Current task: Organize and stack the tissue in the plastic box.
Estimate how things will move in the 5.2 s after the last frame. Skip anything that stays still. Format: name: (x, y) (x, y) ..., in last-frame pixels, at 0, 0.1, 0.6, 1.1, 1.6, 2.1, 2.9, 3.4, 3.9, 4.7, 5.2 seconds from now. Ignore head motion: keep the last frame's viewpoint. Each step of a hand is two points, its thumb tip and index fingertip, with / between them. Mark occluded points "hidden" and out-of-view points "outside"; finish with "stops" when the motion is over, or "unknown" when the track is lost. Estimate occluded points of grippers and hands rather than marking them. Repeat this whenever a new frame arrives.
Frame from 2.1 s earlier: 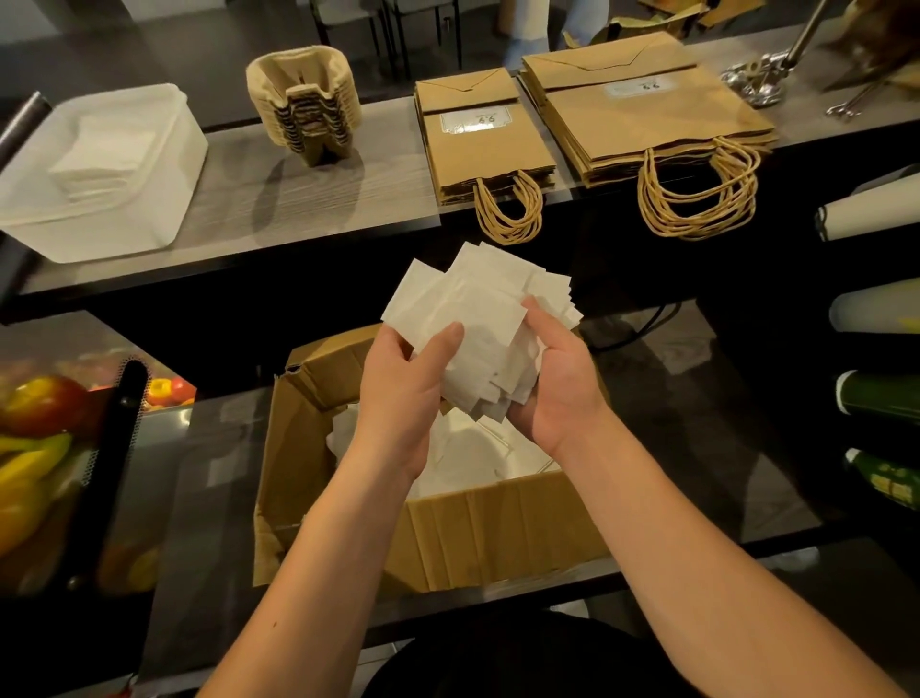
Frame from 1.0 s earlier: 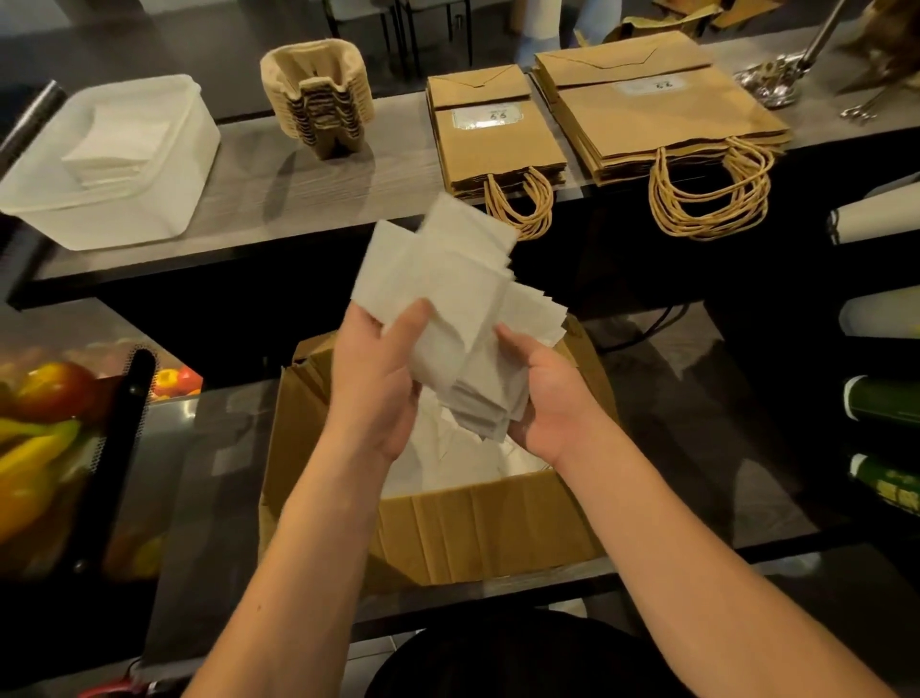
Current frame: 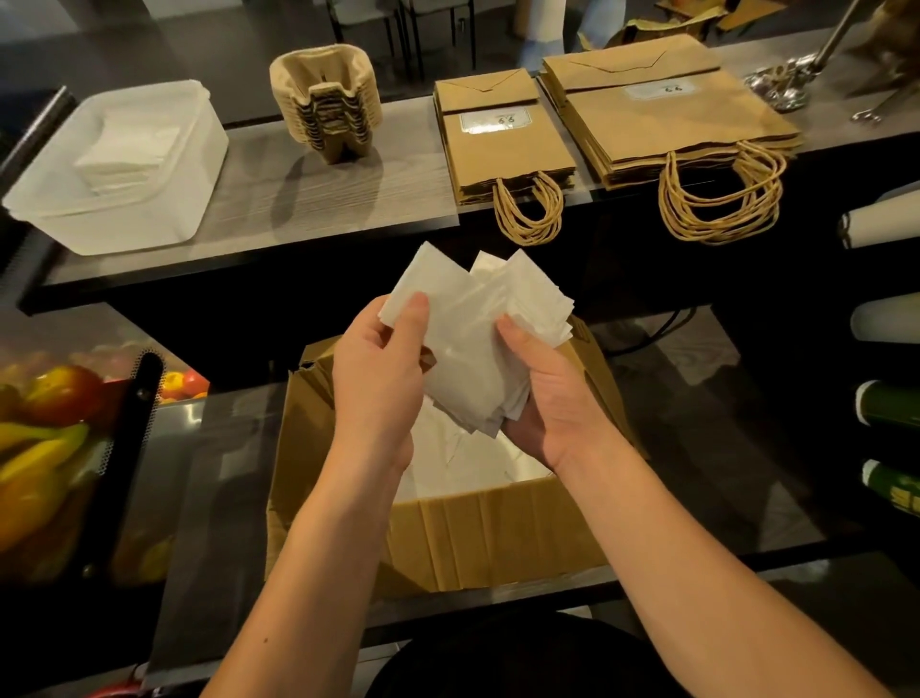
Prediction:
stack of white tissues: (482, 338) (480, 338) (480, 372) (467, 371) (447, 360) (454, 397) (474, 393) (485, 398) (488, 406) (497, 387) (484, 386)
loose handful of white tissues: hidden hidden hidden hidden hidden (390, 437) (394, 428) (390, 352) (448, 374) (446, 386) (433, 349)
left hand: (421, 296)/(429, 294) (398, 286)/(415, 289) (488, 318)/(484, 309) (437, 325)/(420, 314) (423, 341)/(415, 331) (385, 407)/(363, 395) (394, 401)/(379, 382) (363, 334)/(373, 328) (423, 351)/(428, 350) (429, 369)/(424, 339) (412, 330)/(425, 329)
right hand: (491, 325)/(475, 310) (491, 326)/(473, 314) (528, 317)/(456, 340) (463, 348)/(449, 345) (439, 345)/(430, 349) (437, 390)/(442, 386) (455, 384)/(460, 382) (461, 386)/(466, 380) (473, 366)/(458, 368) (499, 342)/(462, 351) (463, 368)/(455, 348)

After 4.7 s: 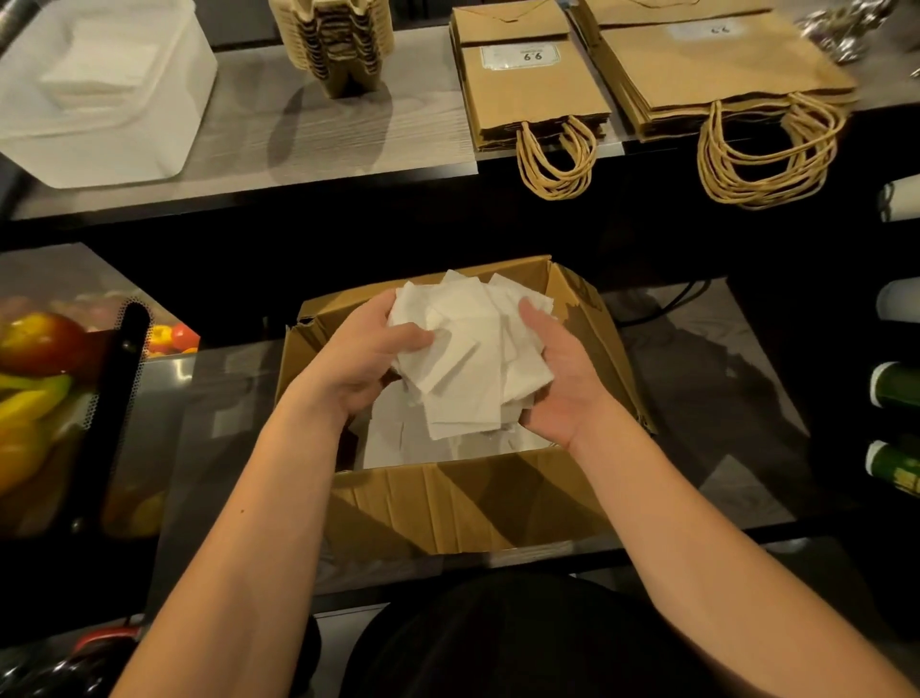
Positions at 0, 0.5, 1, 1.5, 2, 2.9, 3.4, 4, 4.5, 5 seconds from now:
stack of white tissues: (510, 353) (497, 351) (495, 347) (497, 337) (500, 350) (504, 341) (504, 347) (513, 328) (494, 342) (519, 313)
loose handful of white tissues: (457, 350) (447, 309) (422, 281) (395, 232) (436, 284) (447, 267) (452, 270) (453, 300) (474, 315) (397, 338)
left hand: (440, 331)/(434, 299) (425, 288)/(437, 288) (430, 285)/(409, 253) (379, 232)/(385, 214) (446, 272)/(431, 246) (469, 294)/(430, 233) (462, 285)/(401, 212) (458, 323)/(426, 241) (479, 333)/(453, 254) (407, 339)/(387, 274)
right hand: (516, 305)/(474, 314) (477, 332)/(467, 310) (464, 354)/(454, 316) (484, 346)/(477, 321) (481, 338)/(465, 305) (478, 314)/(467, 295) (515, 282)/(470, 281) (518, 281)/(482, 286) (543, 263)/(467, 289) (510, 296)/(495, 291)

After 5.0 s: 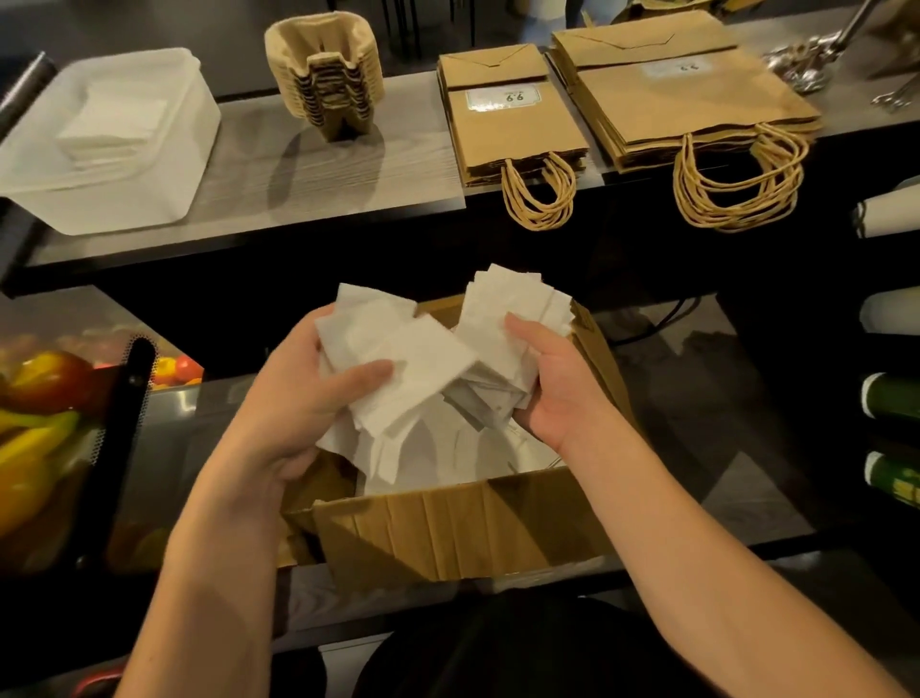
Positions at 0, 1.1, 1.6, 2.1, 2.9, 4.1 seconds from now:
stack of white tissues: (510, 338) (502, 351) (489, 357) (501, 351) (484, 354) (350, 159)
loose handful of white tissues: (391, 367) (383, 306) (435, 329) (421, 316) (351, 265) hidden
left hand: (401, 368)/(381, 307) (361, 292)/(325, 266) (440, 301)/(415, 256) (418, 334)/(389, 233) (353, 281)/(295, 246) (356, 180)/(300, 142)
right hand: (500, 322)/(487, 317) (499, 328)/(486, 326) (476, 335)/(462, 332) (495, 327)/(476, 315) (476, 331)/(467, 321) (345, 164)/(365, 122)

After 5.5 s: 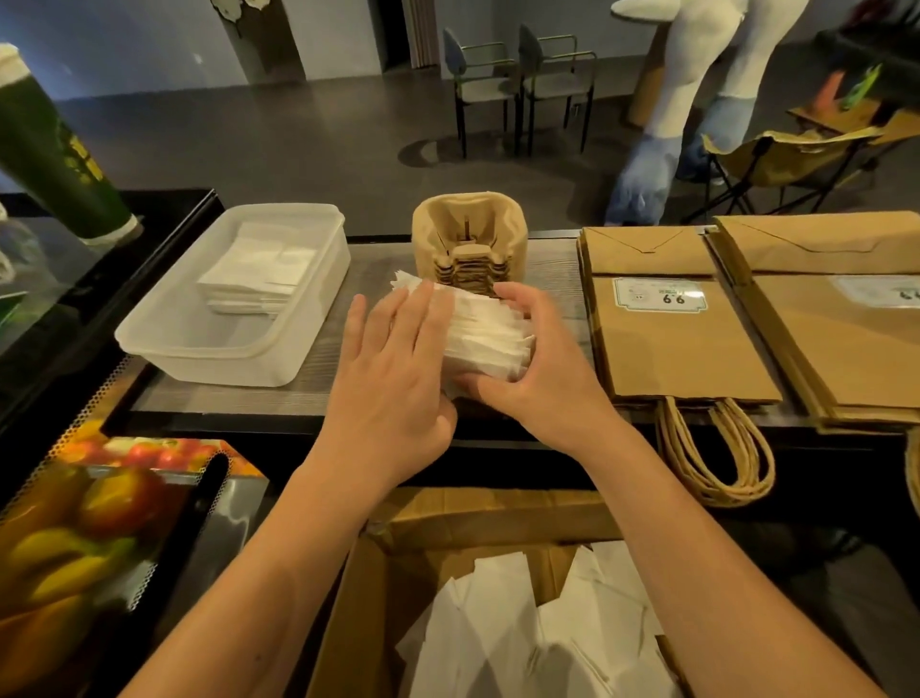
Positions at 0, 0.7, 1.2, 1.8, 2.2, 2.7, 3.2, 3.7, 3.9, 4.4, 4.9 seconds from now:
stack of white tissues: (471, 334) (460, 345) (453, 341) (450, 342) (450, 338) (445, 342) (450, 332) (451, 336) (455, 338) (467, 314) (464, 294)
left hand: (444, 396)/(446, 290) (411, 379)/(410, 282) (425, 370)/(400, 266) (421, 372)/(401, 269) (435, 370)/(404, 272) (414, 367)/(390, 271) (424, 367)/(400, 276) (417, 381)/(398, 277) (432, 376)/(408, 277) (434, 341)/(354, 299) (479, 326)/(448, 271)
right hand: (457, 384)/(492, 285) (456, 384)/(485, 284) (458, 375)/(489, 275) (453, 373)/(483, 277) (450, 372)/(480, 271) (445, 379)/(477, 273) (452, 369)/(483, 271) (445, 375)/(480, 270) (457, 371)/(480, 276) (475, 324)/(503, 284) (468, 351)/(495, 300)

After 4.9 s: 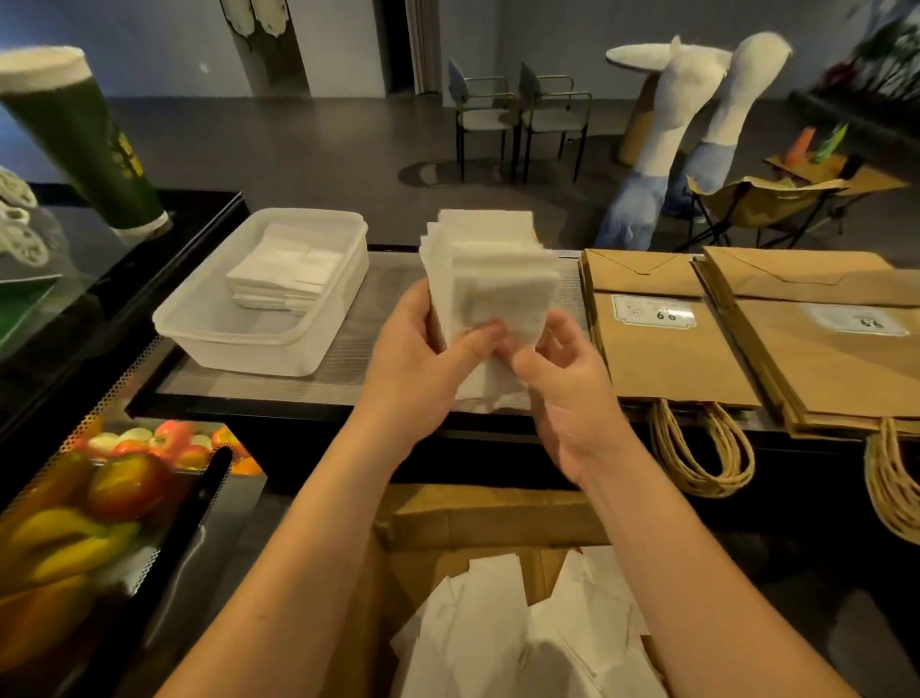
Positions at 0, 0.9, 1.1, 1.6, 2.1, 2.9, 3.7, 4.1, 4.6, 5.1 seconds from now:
stack of white tissues: (489, 295) (465, 336) (469, 347) (475, 343) (455, 336) (492, 350) (497, 348) (487, 345) (506, 346) (497, 351)
left hand: (503, 322)/(475, 274) (445, 377)/(413, 277) (446, 375)/(420, 279) (445, 366)/(449, 287) (565, 324)/(564, 310) (463, 236)/(462, 236) (494, 365)/(499, 314) (553, 351)/(534, 341) (534, 324)/(529, 311) (472, 327)/(485, 312)
right hand: (491, 345)/(512, 304) (466, 370)/(488, 297) (470, 384)/(497, 295) (478, 365)/(519, 275) (503, 372)/(530, 293) (487, 376)/(516, 294) (489, 378)/(513, 297) (491, 377)/(505, 310) (483, 374)/(507, 298) (488, 380)/(508, 305)

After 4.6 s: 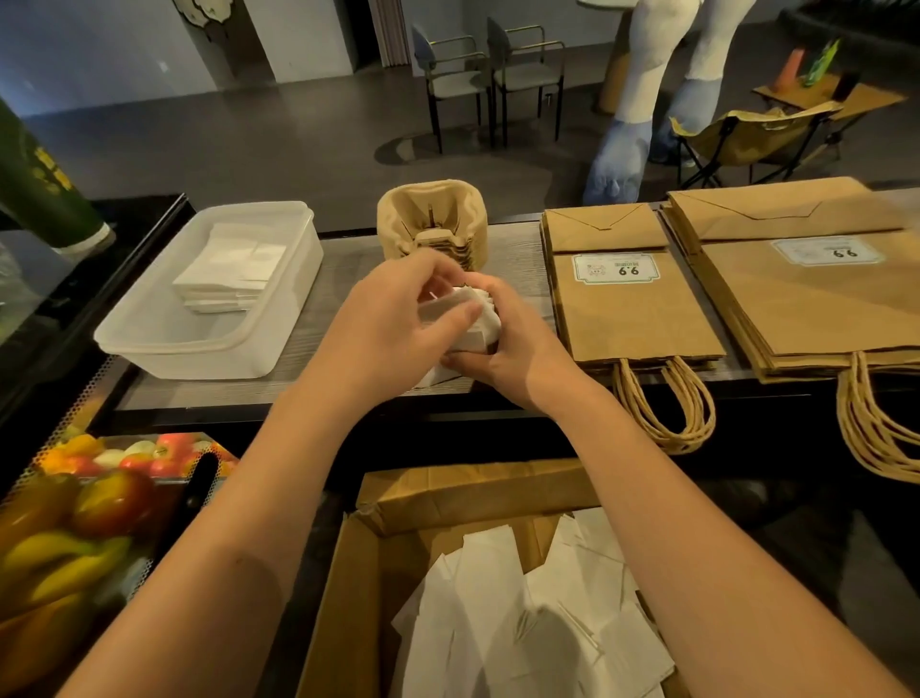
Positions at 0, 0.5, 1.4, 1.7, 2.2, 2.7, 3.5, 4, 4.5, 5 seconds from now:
stack of white tissues: (457, 322) (445, 329) (426, 325) (414, 324) (416, 327) (415, 330) (415, 331) (408, 326) stops
left hand: (476, 297)/(471, 283) (405, 309)/(419, 290) (425, 375)/(374, 265) (407, 353)/(358, 261) (385, 365)/(345, 276) (334, 321)/(335, 289) (350, 371)/(369, 316) (381, 358)/(361, 312) (385, 360)/(357, 305) (393, 354)/(372, 307)
right hand: (440, 354)/(458, 273) (445, 359)/(460, 279) (427, 366)/(446, 279) (415, 360)/(435, 273) (420, 356)/(444, 265) stops

